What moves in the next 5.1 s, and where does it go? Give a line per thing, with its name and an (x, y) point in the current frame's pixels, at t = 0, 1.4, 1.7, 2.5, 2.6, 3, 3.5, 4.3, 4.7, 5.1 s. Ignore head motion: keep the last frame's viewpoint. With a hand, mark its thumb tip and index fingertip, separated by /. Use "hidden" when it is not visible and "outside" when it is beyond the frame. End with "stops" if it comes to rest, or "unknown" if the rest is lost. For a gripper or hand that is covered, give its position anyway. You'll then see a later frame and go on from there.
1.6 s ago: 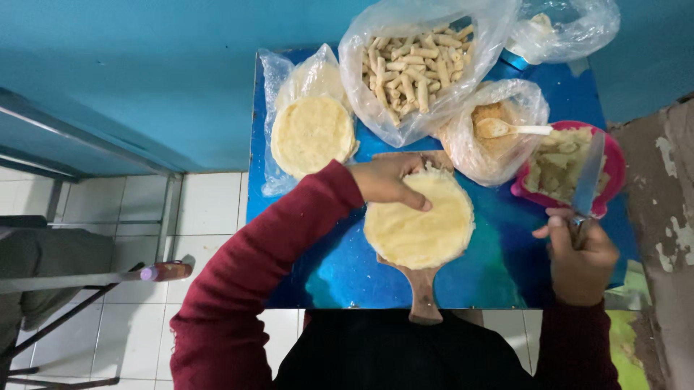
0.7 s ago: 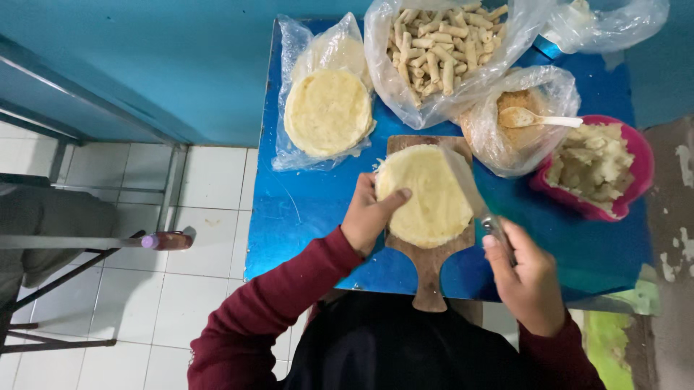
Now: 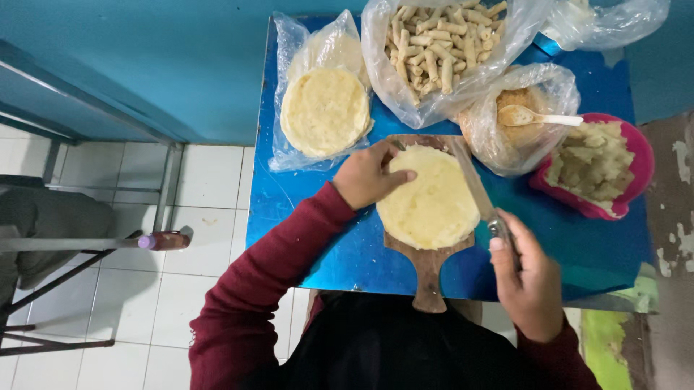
kitchen knife: (481, 198) (491, 192) (503, 199) (453, 206) (451, 204) (448, 204) (441, 204) (436, 208) (428, 200) (427, 203)
stack of pastry wrappers: (428, 197) (441, 199) (440, 201) (442, 201) (443, 200) (443, 199) (438, 201) (442, 206) (437, 209) (435, 209)
left hand: (410, 178)/(393, 160) (383, 180)/(389, 151) (379, 181)/(387, 153) (401, 210)/(383, 174) (402, 214)/(381, 176) (403, 211)/(381, 172) (396, 216)/(376, 176) (434, 192)/(443, 187) (399, 213)/(433, 196) (399, 213)/(434, 200)
right hand: (497, 240)/(499, 214) (503, 236)/(510, 206) (515, 240)/(524, 209) (472, 243)/(465, 208) (469, 244)/(463, 207) (462, 241)/(458, 206) (456, 244)/(451, 208) (452, 245)/(443, 208) (445, 242)/(436, 201) (402, 249)/(421, 193)

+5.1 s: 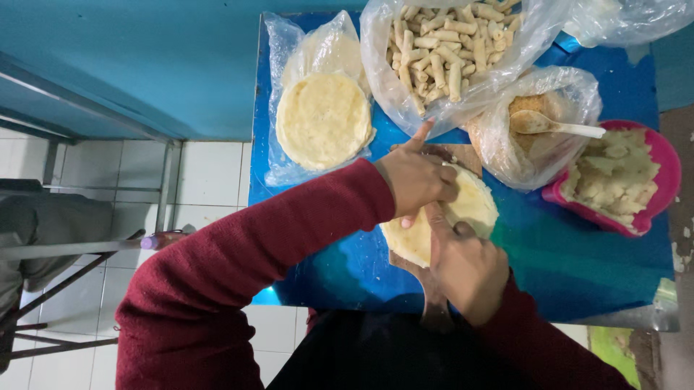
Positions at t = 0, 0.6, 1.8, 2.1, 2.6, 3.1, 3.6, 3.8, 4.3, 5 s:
kitchen knife: (437, 209) (435, 212) (447, 238) (440, 231) (439, 233) (450, 249) (449, 251) (448, 250) (449, 246) (441, 241)
stack of pastry wrappers: (445, 213) (444, 218) (438, 218) (433, 213) stops
left hand: (407, 217)/(443, 204) (404, 227)/(449, 211) (410, 219)/(444, 205) (394, 213)/(436, 199) (395, 218)/(439, 202) (395, 223)/(441, 203) (413, 197)/(435, 201) (408, 203)/(436, 199) (414, 237)/(450, 220) (406, 245)/(451, 225)
right hand: (411, 256)/(430, 198) (446, 269)/(446, 222) (478, 304)/(461, 255) (471, 294)/(456, 246) (471, 292)/(458, 249) (471, 316)/(463, 267) (474, 305)/(462, 266) (468, 312)/(460, 267) (465, 305)/(462, 264) (467, 291)/(456, 252)

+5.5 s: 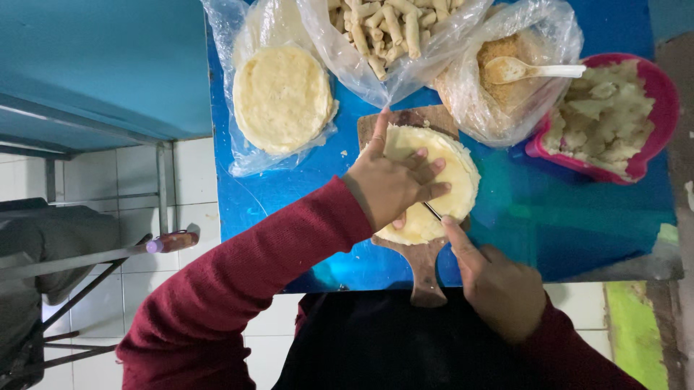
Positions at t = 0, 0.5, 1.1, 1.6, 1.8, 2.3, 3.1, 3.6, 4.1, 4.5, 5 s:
kitchen knife: (435, 212) (445, 220) (446, 216) (446, 217) (443, 212) (435, 203) (418, 182) (419, 187) (424, 196) (440, 220) (437, 229)
left hand: (397, 221)/(445, 193) (400, 210)/(455, 172) (379, 182)/(364, 165) (386, 191)/(365, 170) (386, 187)/(358, 137) (389, 190)/(379, 147) (394, 193)/(386, 155) (391, 191)/(385, 156) (393, 198)/(365, 166) (393, 194)/(367, 166) (377, 197)/(364, 167)
right hand: (462, 256)/(452, 222) (474, 283)/(471, 242) (478, 285)/(474, 247) (485, 284)/(480, 245) (475, 273)/(468, 230) (463, 258)/(454, 214) (447, 232)/(431, 190) (447, 241)/(432, 196) (450, 251)/(438, 205) (462, 271)/(458, 228) (476, 304)/(469, 257)

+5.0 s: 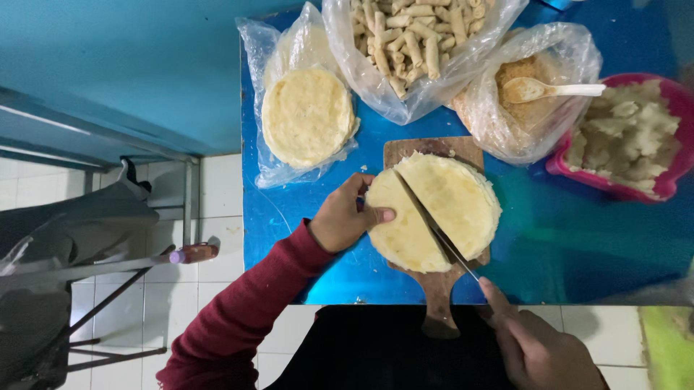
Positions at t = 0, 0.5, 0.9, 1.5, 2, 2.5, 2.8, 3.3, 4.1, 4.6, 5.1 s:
kitchen knife: (453, 249) (447, 243) (461, 250) (485, 265) (474, 261) (456, 245) (453, 247) (464, 250) (439, 226) (446, 234) (457, 241)
stack of pastry wrappers: (436, 210) (435, 210) (440, 209) (450, 216) (448, 219) (453, 224) (453, 224) (454, 219) (458, 229) (457, 227) (467, 205)
left hand: (392, 214)/(380, 184) (398, 213)/(379, 174) (405, 209)/(381, 172) (406, 220)/(387, 177) (403, 213)/(386, 184) (408, 216)/(391, 191) (408, 216)/(387, 196) (405, 211)/(390, 192) (410, 226)/(394, 201) (407, 222)/(390, 202) (398, 213)/(383, 191)
right hand: (494, 329)/(486, 279) (476, 307)/(465, 258) (503, 336)/(488, 279) (525, 344)/(519, 291) (502, 330)/(495, 279) (481, 308)/(469, 259) (480, 311)/(468, 263) (490, 311)/(484, 266) (448, 291)/(453, 233) (472, 294)/(461, 245) (497, 316)/(492, 272)

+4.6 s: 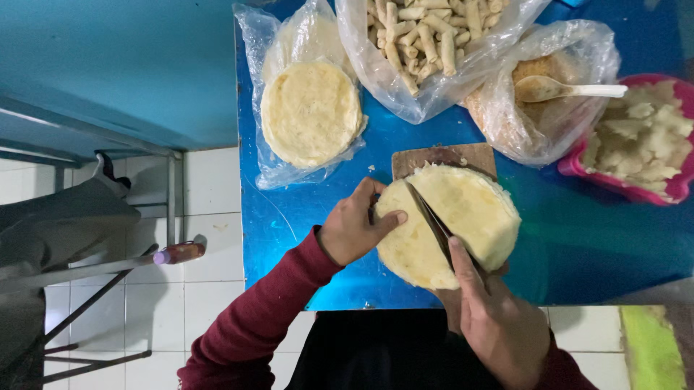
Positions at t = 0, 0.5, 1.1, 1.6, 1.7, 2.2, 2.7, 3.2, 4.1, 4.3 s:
kitchen knife: (442, 230) (453, 236) (544, 217) (540, 238) (517, 261) (499, 275) (511, 245) (520, 250) (555, 227) (545, 210)
wooden cutting board: (449, 230) (449, 230) (449, 230) (449, 230) (449, 230) (449, 230) (447, 205) (453, 205) (449, 209) (449, 209)
stack of pastry wrappers: (453, 222) (463, 200) (463, 200) (466, 195) (464, 195) (464, 194) (454, 159) (480, 119) (450, 151) (451, 156)
half-round stack of pastry wrappers: hidden (406, 235) (345, 258) (352, 273) stops
left hand: (403, 217)/(385, 197) (393, 209)/(378, 186) (338, 245)/(326, 214) (445, 191)/(433, 142) (441, 194)/(426, 148) (445, 189)/(432, 174) (443, 140)/(446, 136) (453, 131)/(433, 115) (439, 198)/(470, 152) (443, 200)/(450, 134)
right hand: (467, 289)/(458, 241) (491, 310)/(487, 267) (524, 253)/(538, 251) (506, 267)/(498, 274) (486, 283)/(485, 293) (463, 310)/(476, 309) (475, 275)/(482, 287) (498, 275)/(496, 277) (537, 263)/(527, 255) (534, 253)/(524, 236)

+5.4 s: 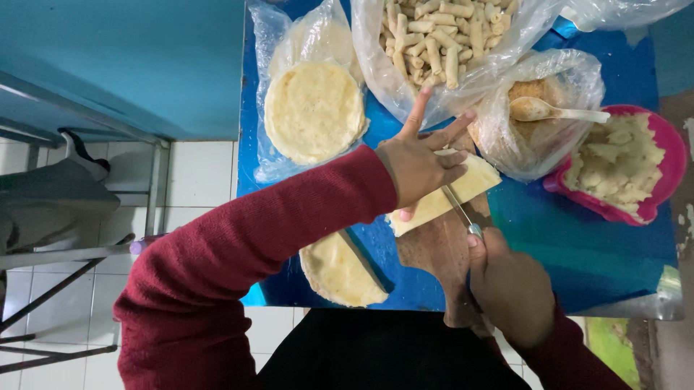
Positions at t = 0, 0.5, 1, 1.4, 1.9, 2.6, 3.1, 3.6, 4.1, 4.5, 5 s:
kitchen knife: (464, 214) (460, 216) (448, 205) (454, 226) (443, 217) (526, 267) (526, 225) stops
stack of pastry wrappers: (447, 190) (446, 199) (439, 199) (438, 201) (435, 197) (448, 166) (448, 166) (448, 166) (456, 163) stops
quarter-round stack of pastry wrappers: hidden hidden hidden hidden hidden (404, 191) (408, 187) (356, 180) (379, 167) (384, 156) (388, 165)
left hand: (400, 218)/(461, 174) (425, 213)/(448, 184) (430, 197)/(438, 188) (406, 221)/(443, 191) (420, 191)/(440, 183) (392, 190)/(408, 143) (417, 194)/(390, 173) (358, 180)/(361, 163) (374, 159)/(383, 147) (373, 167)/(367, 147) (379, 174)/(383, 147)
right hand: (473, 239)/(483, 246) (466, 246)/(482, 254) (440, 227)/(458, 228) (454, 258)/(473, 265) (437, 238)/(458, 248) (530, 293)/(542, 289) (525, 246)/(544, 241) (497, 210)/(508, 190) (454, 177)/(448, 143) (454, 176)/(445, 143) (445, 174)/(441, 147)

